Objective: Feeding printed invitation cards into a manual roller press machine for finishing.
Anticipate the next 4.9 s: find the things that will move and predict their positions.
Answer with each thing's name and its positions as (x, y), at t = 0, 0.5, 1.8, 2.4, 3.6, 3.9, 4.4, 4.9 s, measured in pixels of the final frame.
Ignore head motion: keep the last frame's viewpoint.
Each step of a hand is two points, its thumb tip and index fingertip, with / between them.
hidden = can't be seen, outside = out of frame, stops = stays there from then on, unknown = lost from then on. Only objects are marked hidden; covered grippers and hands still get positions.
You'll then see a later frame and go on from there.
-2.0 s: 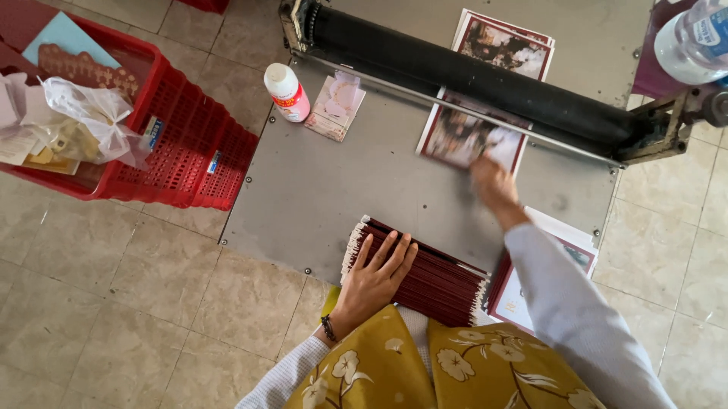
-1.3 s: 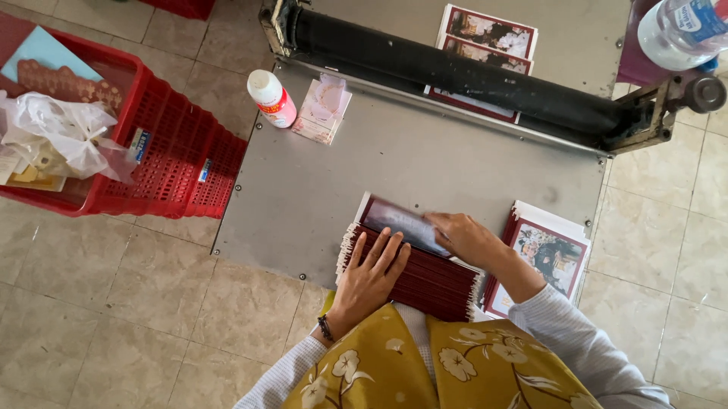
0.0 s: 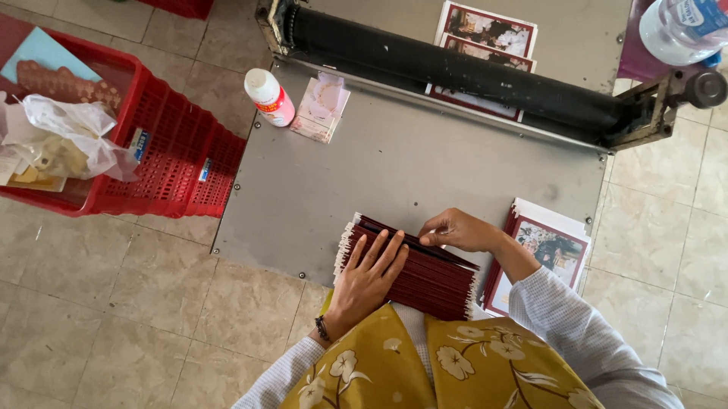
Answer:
maroon-bordered invitation card: (415, 241) (459, 163) (489, 46) (489, 46) hidden hidden hidden hidden
maroon-bordered invitation card: hidden hidden (459, 171) (491, 35) (491, 35) (491, 35) hidden hidden
maroon-bordered invitation card: hidden hidden hidden hidden (407, 247) (420, 196) (428, 185) (457, 138)
right hand: (421, 240)/(414, 238) (474, 201)/(466, 193) (467, 208)/(457, 203) (423, 231)/(414, 220) (413, 251)/(404, 241) (465, 207)/(453, 193) (466, 206)/(460, 199) (463, 170)/(464, 163)

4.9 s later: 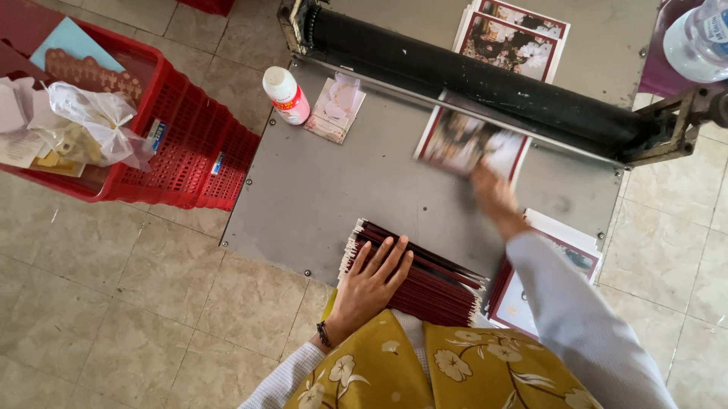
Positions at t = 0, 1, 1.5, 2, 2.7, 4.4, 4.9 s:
maroon-bordered invitation card: (472, 143) (508, 51) (508, 51) hidden hidden hidden hidden
maroon-bordered invitation card: hidden (464, 177) (510, 53) (510, 53) (510, 53) hidden hidden
maroon-bordered invitation card: hidden hidden (425, 251) (462, 186) (485, 107) (485, 107) (486, 94)
left hand: (397, 269)/(414, 253) (397, 272)/(416, 254) (399, 273)/(414, 257) (396, 271)/(416, 254) (402, 272)/(418, 250) (408, 251)/(407, 247) unknown
right hand: (476, 176)/(477, 168) (467, 212)/(458, 202) (425, 258)/(416, 241) (464, 222)/(458, 215) (423, 253)/(419, 251) (516, 20)/(524, 13) (486, 17)/(505, 18)

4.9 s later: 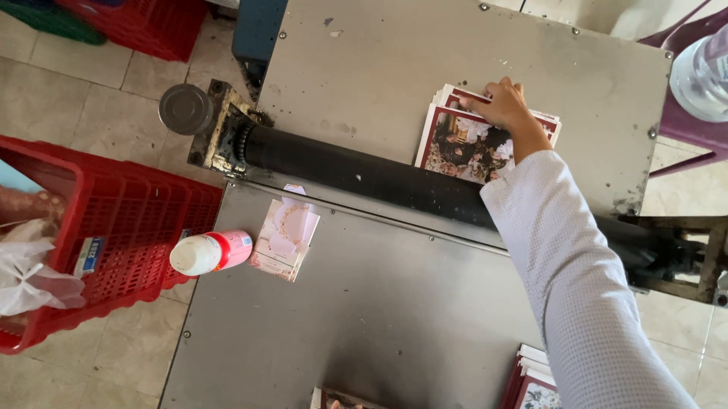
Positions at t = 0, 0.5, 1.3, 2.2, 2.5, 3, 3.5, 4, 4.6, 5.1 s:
maroon-bordered invitation card: (472, 145) (490, 143) outside outside stops
maroon-bordered invitation card: hidden hidden hidden outside outside outside (440, 298) (458, 232) stops
maroon-bordered invitation card: hidden hidden hidden hidden hidden hidden hidden outside outside (427, 326)
right hand: (460, 104)/(484, 99) (473, 127)/(493, 113) outside outside outside outside (455, 291)/(450, 277) outside (451, 392)/(442, 383) (422, 298)/(421, 294)

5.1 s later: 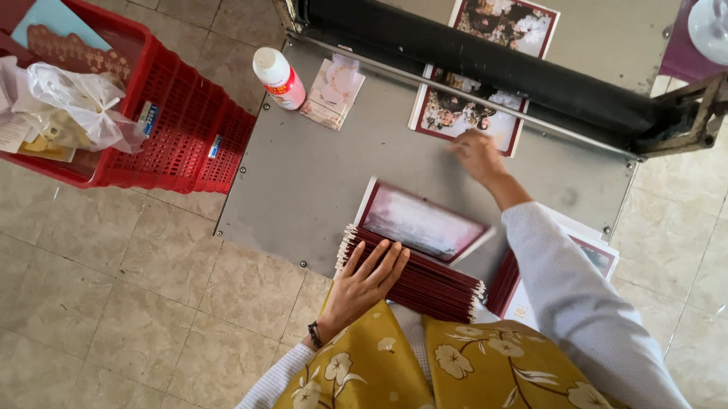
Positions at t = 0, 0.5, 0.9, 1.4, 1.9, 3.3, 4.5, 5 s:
maroon-bordered invitation card: (469, 114) (502, 27) (502, 27) (502, 27) (502, 27) hidden hidden hidden
maroon-bordered invitation card: (423, 223) (418, 249) (419, 252) (420, 250) (455, 171) (449, 53) stops
maroon-bordered invitation card: hidden hidden hidden hidden hidden (398, 279) (451, 145) (492, 36)
left hand: (388, 268)/(408, 254) (392, 267)/(410, 253) (389, 270)/(411, 253) (386, 272)/(412, 255) (389, 272)/(410, 257) (391, 280)/(404, 268) (394, 271)/(409, 254) (392, 271)/(408, 259)
right hand: (451, 148)/(451, 146) (420, 259)/(417, 245) (421, 255)/(418, 252) (423, 245)/(417, 246) (461, 210)/(454, 205) (420, 251)/(416, 251) (455, 177)/(460, 169) (422, 259)/(413, 243)

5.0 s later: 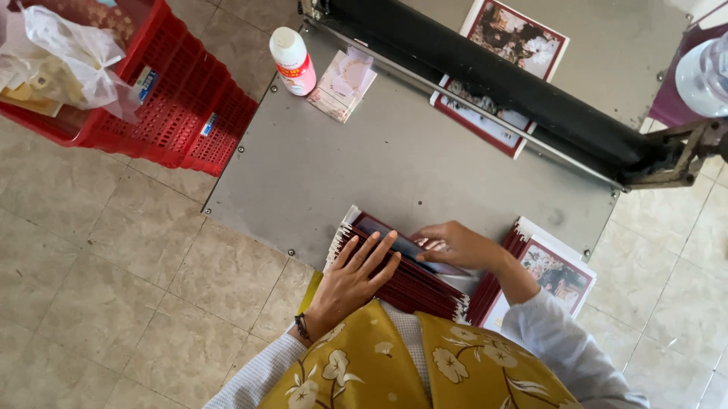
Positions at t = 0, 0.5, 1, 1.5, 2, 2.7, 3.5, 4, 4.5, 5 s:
maroon-bordered invitation card: (409, 245) (449, 185) (519, 51) (519, 51) (519, 51) (519, 51) hidden hidden hidden hidden
maroon-bordered invitation card: hidden hidden hidden (413, 259) (443, 181) (526, 50) (526, 50) (526, 50) (526, 50) hidden
maroon-bordered invitation card: hidden hidden hidden hidden hidden hidden (479, 169) (487, 132) (497, 114) (497, 114)
maroon-bordered invitation card: hidden hidden hidden hidden hidden hidden hidden hidden (420, 213) (464, 156)
left hand: (384, 265)/(403, 255) (380, 269)/(403, 254) (379, 266)/(401, 254) (378, 267)/(407, 256) (376, 272)/(402, 258) (381, 268)/(397, 256) (375, 272)/(391, 260) (369, 270)/(392, 254) (376, 269)/(382, 264) (367, 270)/(378, 268)
right hand: (414, 258)/(406, 242) (444, 224)/(444, 208) (421, 215)/(417, 215) (407, 257)/(405, 255) (469, 211)/(466, 199) (425, 202)/(426, 199) (495, 195)/(491, 188) (473, 158)/(487, 140) (445, 226)/(442, 214) (463, 200)/(457, 182)

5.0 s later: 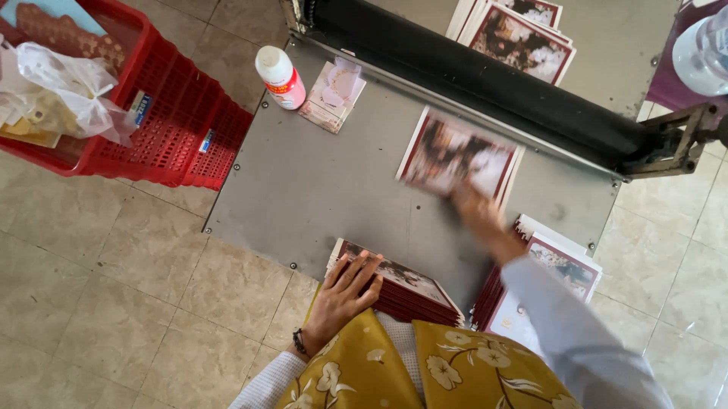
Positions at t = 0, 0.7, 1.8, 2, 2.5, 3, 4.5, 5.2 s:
maroon-bordered invitation card: (518, 45) (516, 29) hidden hidden hidden hidden hidden hidden
maroon-bordered invitation card: (461, 157) (505, 70) (516, 43) (541, 40) (623, 260) (542, 308) (556, 296) (556, 296)
left hand: (369, 282)/(379, 279) (379, 262)/(381, 265) unknown
right hand: (463, 201)/(455, 184) (538, 21)/(545, 11) (505, 23)/outside (525, 38)/(549, 20) (678, 254)/(711, 264) (550, 295)/(568, 293) (437, 246)/(429, 233) (439, 247)/(433, 240)

